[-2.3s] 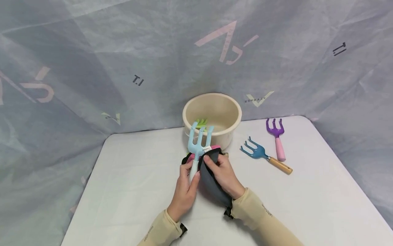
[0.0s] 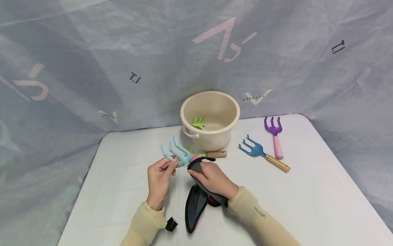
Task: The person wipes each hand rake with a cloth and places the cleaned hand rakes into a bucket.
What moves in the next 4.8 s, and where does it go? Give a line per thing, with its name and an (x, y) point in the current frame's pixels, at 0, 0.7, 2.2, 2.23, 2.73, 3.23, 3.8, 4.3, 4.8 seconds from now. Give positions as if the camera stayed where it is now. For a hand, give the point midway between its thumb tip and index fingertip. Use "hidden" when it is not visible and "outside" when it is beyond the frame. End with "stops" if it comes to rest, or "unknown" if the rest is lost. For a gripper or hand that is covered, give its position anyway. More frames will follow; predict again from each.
light blue hand rake: (189, 162) (186, 166) (184, 161) (184, 161) (177, 173) (176, 168) (185, 163) (185, 162) (173, 159)
gray and pink cloth: (201, 191) (201, 191) (209, 186) (209, 186) (200, 198) (199, 199) (219, 173) (212, 185) hidden
left hand: (178, 160) (173, 161) (178, 163) (177, 163) (169, 174) (168, 167) (175, 161) (176, 163) (161, 160)
right hand: (193, 175) (192, 183) (194, 175) (193, 176) (183, 188) (192, 179) (211, 178) (217, 160) unknown

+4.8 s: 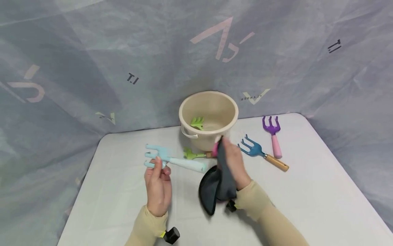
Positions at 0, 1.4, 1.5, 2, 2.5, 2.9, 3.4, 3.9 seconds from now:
light blue hand rake: (172, 160) (201, 113) (202, 118) stops
green hand rake with wooden handle: (203, 155) (203, 155) (203, 155) (203, 155) (206, 156) (203, 158) (189, 165) (175, 160)
left hand: (160, 161) (196, 119) (205, 120) (201, 129) (213, 157) (213, 160) (196, 169) (176, 158)

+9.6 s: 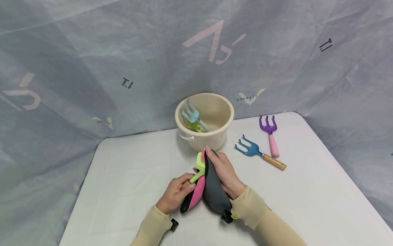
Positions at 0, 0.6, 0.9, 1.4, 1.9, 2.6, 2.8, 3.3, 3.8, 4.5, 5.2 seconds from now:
gray and pink cloth: (211, 184) (210, 183) (211, 182) (212, 182) (212, 186) (211, 183) (213, 184) (211, 184) (210, 185) (206, 178) (200, 179)
green hand rake with wooden handle: (192, 180) (191, 179) (191, 180) (192, 182) (193, 185) (189, 182) (191, 183) (189, 183) (191, 183) (184, 174) (175, 166)
left hand: (196, 184) (196, 182) (196, 184) (196, 188) (195, 190) (193, 186) (194, 188) (192, 188) (195, 188) (186, 177) (178, 170)
right hand: (204, 155) (200, 159) (198, 160) (200, 163) (198, 166) (199, 159) (201, 161) (202, 161) (207, 158) (197, 155) (201, 159)

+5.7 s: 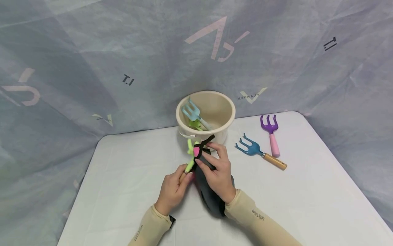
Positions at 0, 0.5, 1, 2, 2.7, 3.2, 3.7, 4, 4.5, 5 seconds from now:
green hand rake with wooden handle: (187, 170) (193, 172) (184, 173) (183, 166) (185, 164) (188, 165) (183, 163) (185, 164) (187, 164) (183, 162)
left hand: (192, 171) (195, 173) (189, 174) (186, 168) (185, 165) (187, 171) (183, 165) (185, 166) (186, 167) (182, 164)
right hand: (197, 156) (199, 158) (201, 155) (207, 157) (196, 157) (195, 155) (196, 155) (196, 155) (198, 155) (200, 154)

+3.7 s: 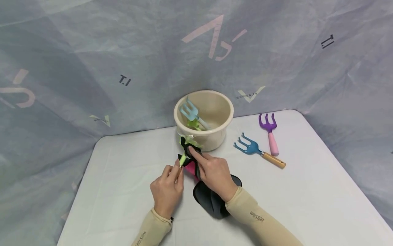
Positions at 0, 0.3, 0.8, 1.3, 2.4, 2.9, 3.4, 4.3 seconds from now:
gray and pink cloth: (204, 184) (205, 184) (205, 184) (205, 183) (204, 176) (201, 179) (200, 180) (204, 185)
green hand rake with wooden handle: (182, 163) (184, 164) (186, 164) (182, 162) (181, 167) (182, 167) (177, 164) (195, 152)
right hand: (195, 155) (194, 156) (197, 155) (199, 154) (205, 151) (191, 157) (194, 164) (198, 161)

